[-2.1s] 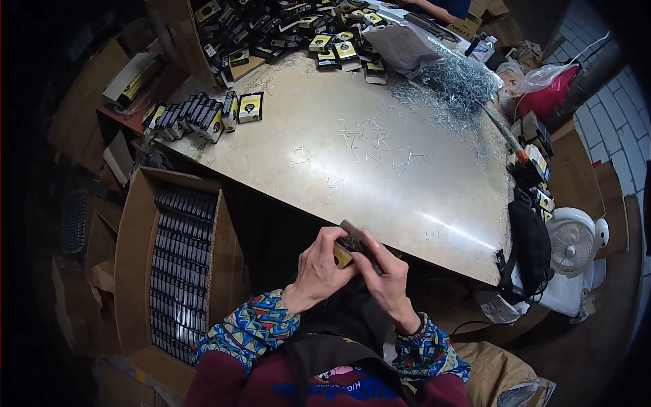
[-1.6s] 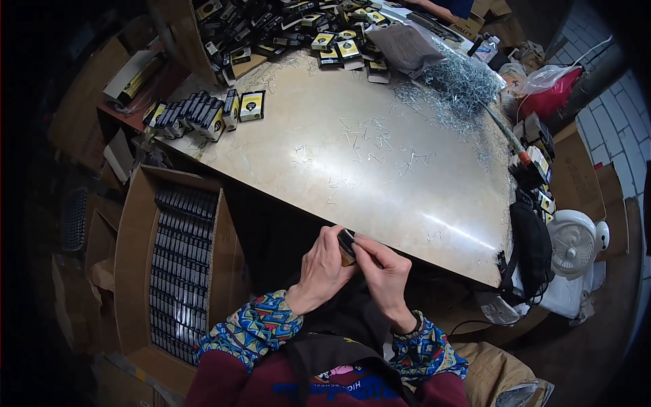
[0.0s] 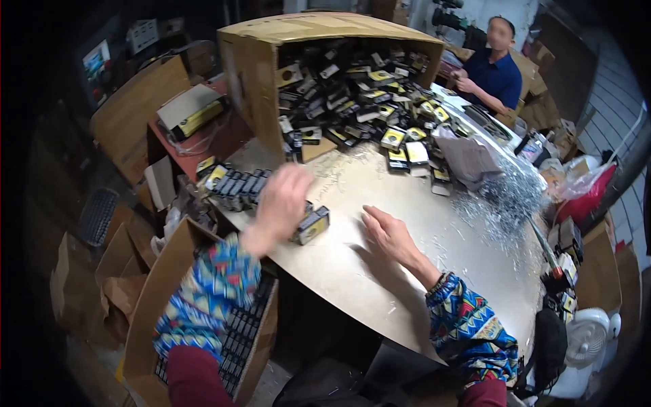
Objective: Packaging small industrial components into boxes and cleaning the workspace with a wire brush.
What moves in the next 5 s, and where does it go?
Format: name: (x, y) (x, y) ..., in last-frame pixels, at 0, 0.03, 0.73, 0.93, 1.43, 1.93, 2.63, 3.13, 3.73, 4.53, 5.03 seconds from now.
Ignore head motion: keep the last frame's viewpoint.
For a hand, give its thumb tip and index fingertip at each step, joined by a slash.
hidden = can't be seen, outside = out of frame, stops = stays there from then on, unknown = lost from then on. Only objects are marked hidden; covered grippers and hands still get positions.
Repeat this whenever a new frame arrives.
small black and yellow box: hidden hidden (402, 226) (393, 230) (413, 240) (328, 346) (359, 394) (352, 392) (381, 375) (379, 369) (379, 361)
left hand: (311, 195)/(304, 172) (309, 185)/(306, 164) (381, 242)/(398, 211) (372, 238)/(396, 204) (404, 256)/(411, 225) (319, 323)/(333, 324) (365, 384)/(365, 377) (353, 393)/(353, 371) (383, 388)/(380, 350) (383, 375)/(381, 351) (380, 366)/(375, 343)
right hand: (365, 217)/(361, 213) (372, 224)/(369, 220) (499, 262)/(503, 251) (473, 261)/(479, 245) (453, 286)/(461, 267) (424, 280)/(427, 258) (405, 368)/(406, 346) (362, 399)/(358, 383) (387, 378)/(403, 356) (388, 369)/(391, 359) (385, 365)/(389, 354)

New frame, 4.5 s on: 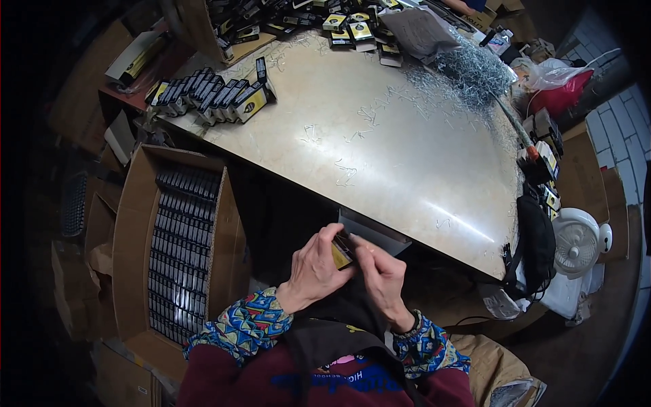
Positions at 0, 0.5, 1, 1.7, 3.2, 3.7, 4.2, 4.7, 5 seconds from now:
small black and yellow box: (343, 249) (341, 239) (280, 134) (255, 104) stops
small black and yellow box: (264, 77) (264, 77) (264, 77) (341, 129) (306, 261) (329, 286) (317, 272) (322, 276) (337, 294)
left hand: (352, 262)/(341, 226) (348, 250)/(335, 220) (291, 152)/(273, 120) (321, 144)/(333, 110) (300, 253)/(305, 248) (329, 277)/(327, 263) (314, 287)/(324, 268) (332, 290)/(326, 266) (344, 282)/(344, 275)
right hand: (354, 252)/(356, 238) (350, 245)/(352, 232) (297, 95)/(301, 86) (385, 102)/(388, 94) (434, 168)/(433, 150) (344, 142)/(346, 120) (359, 182)/(352, 159) (376, 180)/(379, 157) (355, 219)/(356, 198)

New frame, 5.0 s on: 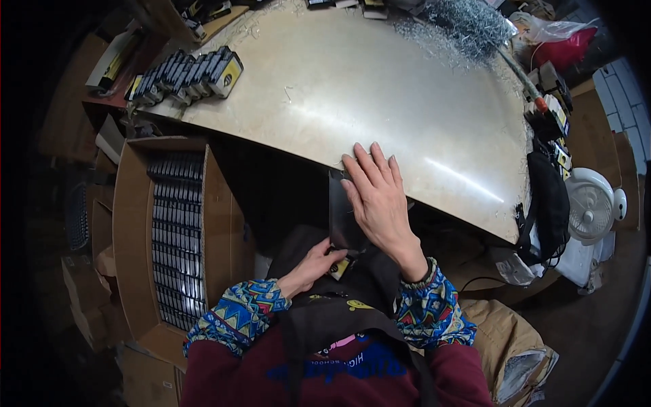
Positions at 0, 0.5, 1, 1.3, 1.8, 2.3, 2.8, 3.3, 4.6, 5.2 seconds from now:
small black and yellow box: (339, 266) (339, 254) (326, 239) (330, 216) (341, 206) (350, 203) (349, 191) (338, 189) (437, 156) (337, 95)
left hand: (346, 253)/(346, 244) (345, 264)/(337, 243) (337, 253)/(317, 206) (345, 235)/(319, 185) (357, 225)/(335, 171) (356, 223)/(333, 164) (360, 214)/(325, 154) (354, 204)/(342, 171) (394, 195)/(383, 140) (329, 99)/(327, 71)
right hand: (347, 183)/(346, 160) (366, 233)/(357, 220) (362, 239)/(358, 222) (354, 233)/(355, 222) (352, 204)/(357, 176) (365, 191)/(369, 187) (370, 188)/(373, 174) (357, 194)/(364, 171) (448, 174)/(449, 152) (413, 148)/(433, 112)

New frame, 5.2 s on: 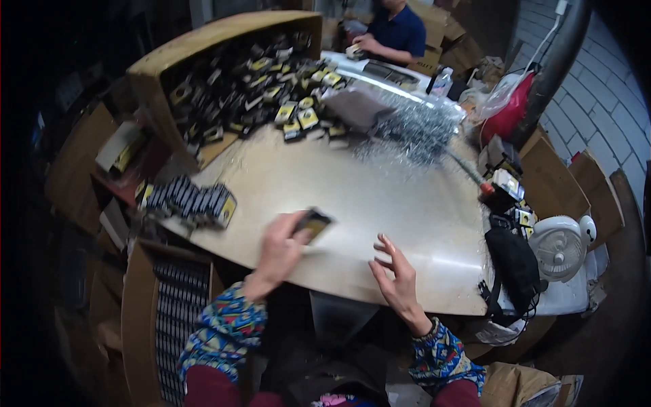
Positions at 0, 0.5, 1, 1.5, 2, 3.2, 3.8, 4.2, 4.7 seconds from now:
small black and yellow box: (312, 225) (235, 183) stops
crumpled gray plastic sheet: (357, 107) (360, 116) (365, 132) (347, 160) (339, 164) (345, 30) (372, 44) (376, 60) (358, 102)
long metal tool with red-tipped handle: (469, 170) (464, 177) (469, 185) (502, 190) (490, 161) (527, 91) (526, 84) (517, 96) (462, 156)
tangled clump of metal pins: (417, 129) (417, 129) (408, 139) (420, 169) (411, 191) (422, 72) (441, 84) (438, 97) (420, 114)
left hand: (304, 235)/(300, 213) (347, 127)/(340, 124) (366, 140)/(356, 117) (335, 176)/(343, 160) (337, 179)/(338, 162) (371, 50)/(372, 29) (393, 68)/(394, 48) (388, 79)/(394, 63) (324, 148)/(310, 142)
right hand: (372, 264)/(384, 234) (472, 181)/(477, 186) (481, 196)/(481, 194) (486, 186)/(482, 189) (449, 137)/(445, 150) (538, 58)/(530, 55) (525, 58)/(520, 59) (525, 73)/(520, 81) (467, 152)/(464, 154)

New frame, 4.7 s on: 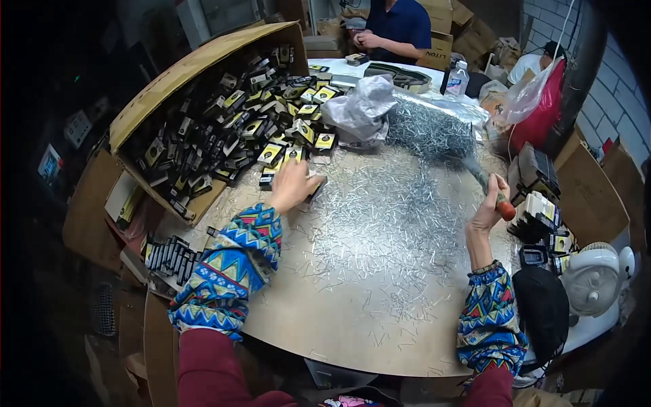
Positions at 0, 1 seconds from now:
small black and yellow box: (316, 187) (326, 224)
long metal tool with red-tipped handle: (487, 187) (457, 226)
tangled clump of metal pins: (429, 132) (427, 148)
left hand: (320, 178)/(304, 173) (323, 242)/(314, 226)
right hand: (495, 176)/(491, 176) (381, 299)/(381, 281)

